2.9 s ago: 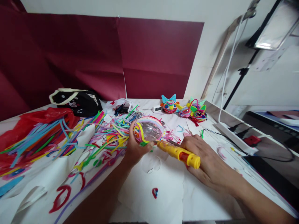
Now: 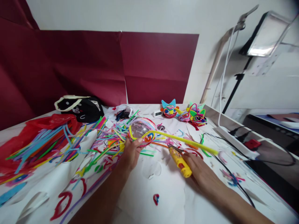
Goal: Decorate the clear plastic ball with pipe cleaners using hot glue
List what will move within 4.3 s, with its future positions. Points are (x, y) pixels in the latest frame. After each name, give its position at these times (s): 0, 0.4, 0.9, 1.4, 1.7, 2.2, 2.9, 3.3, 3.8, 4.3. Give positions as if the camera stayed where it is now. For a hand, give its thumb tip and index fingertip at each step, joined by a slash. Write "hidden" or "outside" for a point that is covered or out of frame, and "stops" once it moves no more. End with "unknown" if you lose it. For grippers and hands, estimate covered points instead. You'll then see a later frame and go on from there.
clear plastic ball decorated with pipe cleaners: (142, 131) (143, 132) (146, 134) (146, 135) (146, 135) (148, 135) (148, 137) stops
yellow hot glue gun: (180, 162) (173, 173) (177, 174) stops
long yellow pipe cleaner: (168, 136) (170, 140) (159, 138) (162, 135) (161, 135) (159, 137) stops
left hand: (142, 138)/(138, 126) (146, 139)/(137, 127) (149, 143)/(137, 127) (149, 144)/(136, 128) (150, 143)/(135, 127) (150, 144)/(135, 127) (152, 145)/(138, 128) (153, 145)/(142, 129) (149, 143)/(142, 128) (148, 143)/(140, 129)
right hand: (188, 167)/(179, 160) (183, 173)/(173, 164) (165, 140)/(162, 138) (161, 135)/(162, 137) (160, 135)/(161, 138) (161, 138)/(164, 138) (161, 140)/(165, 140) stops

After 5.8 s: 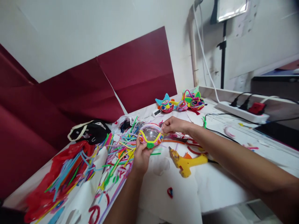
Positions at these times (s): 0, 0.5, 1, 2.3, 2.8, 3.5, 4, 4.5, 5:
clear plastic ball decorated with pipe cleaners: (151, 135) (153, 135) (152, 136) (151, 138) (151, 140) (151, 141) (153, 140) stops
long yellow pipe cleaner: (161, 133) (162, 132) (160, 134) (159, 138) (160, 141) (161, 141) (162, 139) (163, 142) (164, 141)
left hand: (147, 142)/(142, 130) (149, 141)/(145, 132) (156, 142)/(146, 134) (156, 142)/(146, 135) (158, 144)/(144, 135) (159, 144)/(144, 134) (159, 144)/(146, 136) unknown

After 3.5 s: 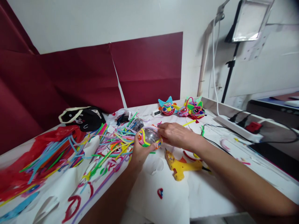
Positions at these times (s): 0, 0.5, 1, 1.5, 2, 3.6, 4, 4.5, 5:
long yellow pipe cleaner: (159, 140) (161, 138) (162, 141) (162, 141) (163, 134) (161, 138) (157, 135) (154, 125) (154, 124)
right hand: (162, 136)/(160, 137) (164, 134)/(165, 135) (162, 134)/(163, 135) (163, 136)/(163, 133) (161, 136)/(162, 134) (162, 138)/(160, 139) (156, 133)/(157, 134) (187, 164)/(182, 163) (191, 169)/(180, 162)

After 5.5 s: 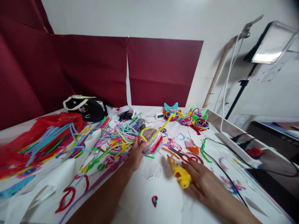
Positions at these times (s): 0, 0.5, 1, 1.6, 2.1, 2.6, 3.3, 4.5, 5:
clear plastic ball decorated with pipe cleaners: (151, 140) (153, 140) (150, 138) (150, 138) (154, 139) (156, 142) (157, 143) stops
yellow hot glue gun: (180, 174) (192, 157) (193, 158) (184, 167) (198, 155) (195, 162) (192, 163) (189, 158) (189, 158)
long yellow pipe cleaner: (160, 130) (166, 146) (157, 130) (159, 130) (172, 151) (180, 164) (182, 176) (181, 173) (182, 170)
left hand: (149, 143)/(146, 132) (154, 149)/(148, 132) (149, 142)/(144, 130) (151, 143)/(145, 129) (155, 151)/(147, 131) (160, 157)/(150, 131) stops
right hand: (190, 180)/(179, 168) (191, 173)/(185, 170) (193, 177)/(192, 176) (187, 179)/(188, 179) (203, 164)/(199, 153) (193, 175)/(195, 177) (194, 173)/(193, 177) (193, 169)/(193, 173) (195, 167)/(195, 174)

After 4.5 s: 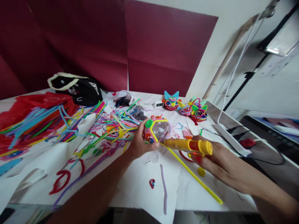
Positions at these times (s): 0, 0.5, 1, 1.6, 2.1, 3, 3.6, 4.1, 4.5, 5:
clear plastic ball decorated with pipe cleaners: (157, 131) (157, 131) (156, 131) (157, 131) (157, 131) (158, 132) (158, 132) (158, 132) (157, 133) (151, 127)
yellow hot glue gun: (191, 146) (192, 146) (193, 145) (194, 144) (196, 143) (192, 147) (195, 146) (199, 143) (201, 142) (190, 154)
long yellow pipe cleaner: (180, 160) (180, 157) (180, 153) (180, 153) (181, 153) (181, 156) (181, 155) (180, 153) (181, 153) (169, 132)
left hand: (160, 145)/(150, 120) (160, 144)/(150, 120) (159, 143)/(150, 120) (159, 143)/(150, 120) (158, 143)/(150, 121) (159, 144)/(151, 121) (159, 143)/(151, 121) (159, 143)/(151, 121) (159, 143)/(152, 121) (149, 133)/(143, 118)
right hand: (194, 156)/(194, 160) (196, 155)/(196, 161) (198, 152)/(199, 161) (198, 152)/(201, 160) (200, 151)/(200, 158) (196, 154)/(197, 160) (199, 153)/(198, 159) (202, 151)/(202, 156) (202, 149)/(203, 155) (196, 162)/(191, 145)

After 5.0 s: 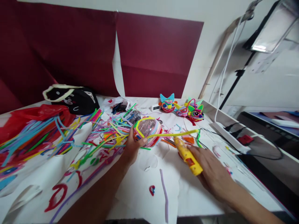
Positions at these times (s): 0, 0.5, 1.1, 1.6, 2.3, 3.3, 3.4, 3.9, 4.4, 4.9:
clear plastic ball decorated with pipe cleaners: (148, 131) (148, 132) (150, 133) (151, 134) (152, 136) (157, 136) (156, 136) (157, 136) (156, 136) (154, 137)
yellow hot glue gun: (188, 156) (172, 172) (177, 173) stops
left hand: (146, 138)/(140, 123) (146, 139)/(142, 124) (152, 140)/(143, 125) (152, 142)/(144, 126) (153, 144)/(144, 125) (153, 144)/(146, 125) (152, 142)/(146, 128) (155, 144)/(148, 128) (157, 145)/(148, 129) (158, 143)/(145, 128)
right hand: (194, 164)/(187, 147) (184, 180)/(174, 168) (162, 139)/(161, 137) (161, 131)/(162, 134) (159, 134)/(166, 134) (165, 141)/(168, 126) (164, 140)/(169, 127) (162, 141)/(171, 129) (161, 141)/(170, 130) (162, 141)/(167, 131)

